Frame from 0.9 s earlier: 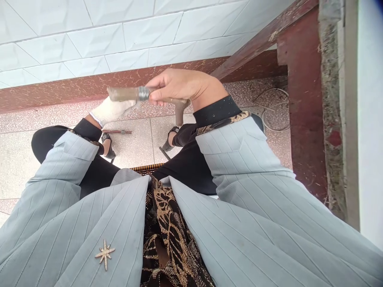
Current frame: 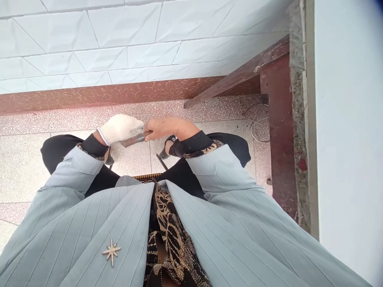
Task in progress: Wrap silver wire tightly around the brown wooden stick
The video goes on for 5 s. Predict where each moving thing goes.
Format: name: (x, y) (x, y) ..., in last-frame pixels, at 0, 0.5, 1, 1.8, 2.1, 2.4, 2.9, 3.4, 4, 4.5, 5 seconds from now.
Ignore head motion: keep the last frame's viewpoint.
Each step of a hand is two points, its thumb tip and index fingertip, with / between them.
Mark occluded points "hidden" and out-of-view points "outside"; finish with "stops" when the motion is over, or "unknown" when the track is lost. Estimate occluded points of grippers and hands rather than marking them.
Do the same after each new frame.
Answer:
brown forked wooden stick: (145, 136) (157, 103) (144, 134) (153, 121) (153, 124) (162, 99) (153, 130) (160, 96) (154, 133) (162, 102) (155, 132)
small coil of silver wire: (140, 129) (139, 130) (136, 128) (135, 124) (131, 119) (141, 134) (135, 125) (137, 120) (136, 128) (138, 123) (136, 124)
left hand: (139, 133)/(135, 135) (140, 131)/(139, 135) (136, 130)/(132, 134) (137, 128)/(137, 133) (134, 122)/(134, 126) (142, 136)/(141, 140) (135, 124)/(135, 129) (137, 122)/(139, 127) (137, 131)/(135, 135) (139, 125)/(140, 130) (136, 125)/(137, 130)
right hand: (148, 140)/(151, 141) (150, 108)/(154, 111) (146, 139)/(150, 138) (153, 127)/(156, 127) (149, 129)/(154, 129) (157, 104)/(162, 107) (156, 134)/(158, 135) (152, 104)/(158, 108) (155, 140)/(160, 139) (154, 109)/(160, 111) (157, 137)/(161, 135)

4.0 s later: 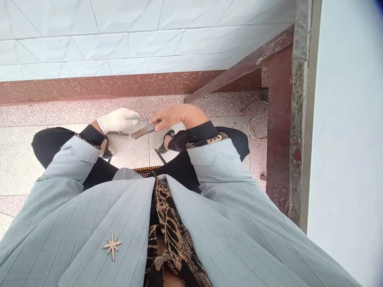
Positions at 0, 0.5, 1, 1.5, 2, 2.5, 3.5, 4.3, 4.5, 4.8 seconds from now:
brown forked wooden stick: (153, 126) (163, 92) (155, 124) (159, 90) (153, 126) (169, 82) (163, 84) (169, 79) (163, 86) (160, 114)
small coil of silver wire: (136, 120) (138, 115) (136, 116) (138, 113) (137, 115) (143, 122) (141, 119) (141, 115) (143, 123) (139, 119)
left hand: (137, 123)/(134, 128) (139, 117)/(139, 122) (135, 117)/(136, 122) (139, 116)/(137, 121) (136, 117)/(135, 122) (143, 122)/(143, 126) (142, 121)/(143, 125) (142, 118)/(141, 123) (145, 125)/(143, 130) (140, 121)/(139, 125)
right hand: (155, 132)/(160, 132) (155, 99)/(161, 102) (157, 130)/(160, 128) (154, 97)/(157, 99) (156, 129)/(158, 130) (159, 89)/(168, 91) (156, 92)/(163, 96) (162, 82)/(165, 87) (159, 92)/(165, 94) (159, 121)/(164, 118)

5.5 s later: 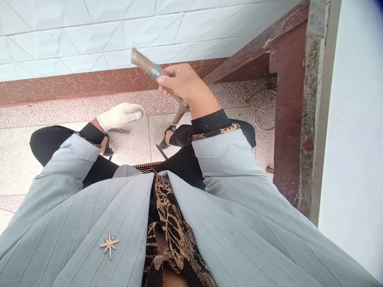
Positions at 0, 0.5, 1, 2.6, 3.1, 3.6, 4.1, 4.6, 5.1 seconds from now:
brown forked wooden stick: (161, 77) (153, 122) (162, 80) (159, 74) (154, 119) (156, 96) (156, 104) (148, 107) (153, 106)
small coil of silver wire: (140, 113) (135, 110) (140, 112) (137, 106) (136, 109) (141, 117) (132, 118) (133, 122) (132, 125)
left hand: (140, 115)/(140, 120) (136, 112)/(136, 116) (139, 114)/(140, 119) (137, 108)/(139, 114) (136, 111)/(136, 116) (140, 119)/(140, 123) (135, 118)/(136, 119) (132, 121)/(133, 126) (131, 125)/(131, 127)
right hand: (153, 83)/(156, 87) (156, 126)/(158, 128) (157, 89)/(164, 90) (150, 77)/(159, 84) (155, 127)/(154, 127) (152, 106)/(159, 103) (153, 112)/(155, 113) (141, 111)/(151, 114) (146, 112)/(152, 113)

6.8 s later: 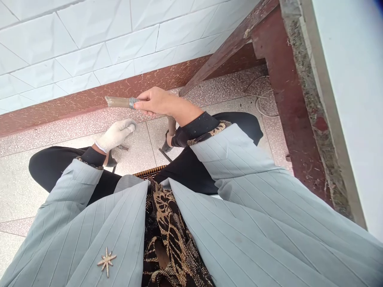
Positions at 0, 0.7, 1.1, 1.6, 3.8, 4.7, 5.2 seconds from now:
brown forked wooden stick: (139, 104) (145, 129) (142, 107) (145, 110) (144, 114) (145, 125) (142, 92)
right hand: (134, 109)/(141, 115) (145, 134)/(152, 135) (137, 113)/(144, 115) (138, 117)/(147, 119) (138, 117)/(145, 120) (147, 130)/(150, 128) (136, 95)/(144, 103)

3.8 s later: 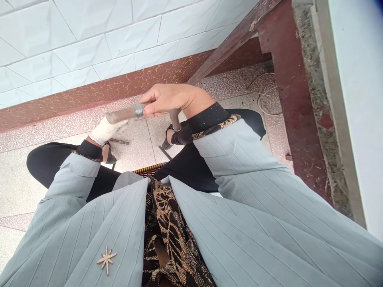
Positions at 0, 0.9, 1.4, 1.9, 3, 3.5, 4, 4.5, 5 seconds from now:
brown forked wooden stick: (145, 109) (145, 122) (143, 87) hidden (146, 125) (144, 110) (144, 117) (145, 124) (145, 106)
small coil of silver wire: hidden (132, 128) (131, 122) (130, 125) (130, 123) (128, 122) (132, 126) (128, 122) (134, 125)
left hand: (133, 117)/(131, 124) (134, 129)/(132, 134) (133, 122)/(133, 127) (131, 126)/(130, 131) (131, 125)/(131, 129) (134, 121)/(132, 125) (134, 127)/(132, 132) (133, 121)/(130, 127) (135, 127)/(136, 132)
right hand: (138, 113)/(145, 116) (147, 127)/(150, 124) (137, 90)/(144, 98) unknown

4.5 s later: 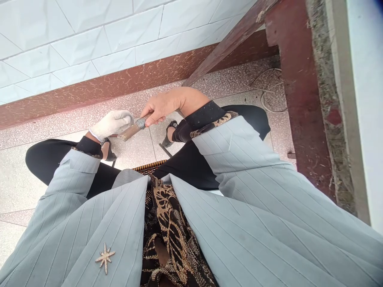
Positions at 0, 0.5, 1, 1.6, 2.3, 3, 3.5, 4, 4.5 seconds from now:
brown forked wooden stick: (145, 120) (145, 102) (144, 121) (144, 96) (146, 108) (149, 123) (147, 104) (145, 107) (148, 123)
small coil of silver wire: (128, 119) (134, 122) (125, 113) (134, 121) (134, 124) (135, 126) (128, 116) (134, 123) (136, 126)
left hand: (133, 118)/(130, 123) (135, 124)/(136, 129) (125, 114)/(127, 119) (135, 122)/(135, 128) (131, 118)/(131, 121) (135, 128)/(134, 133) (133, 116)/(132, 121) (134, 125)/(133, 129) (136, 128)/(134, 134)
right hand: (146, 125)/(151, 127) (143, 109)/(148, 107) (143, 128)/(150, 127) (143, 104)/(150, 105) (141, 114)/(152, 116) (150, 127)/(158, 125) (139, 111)/(149, 113) (143, 112)/(152, 112) (149, 127)/(158, 125)

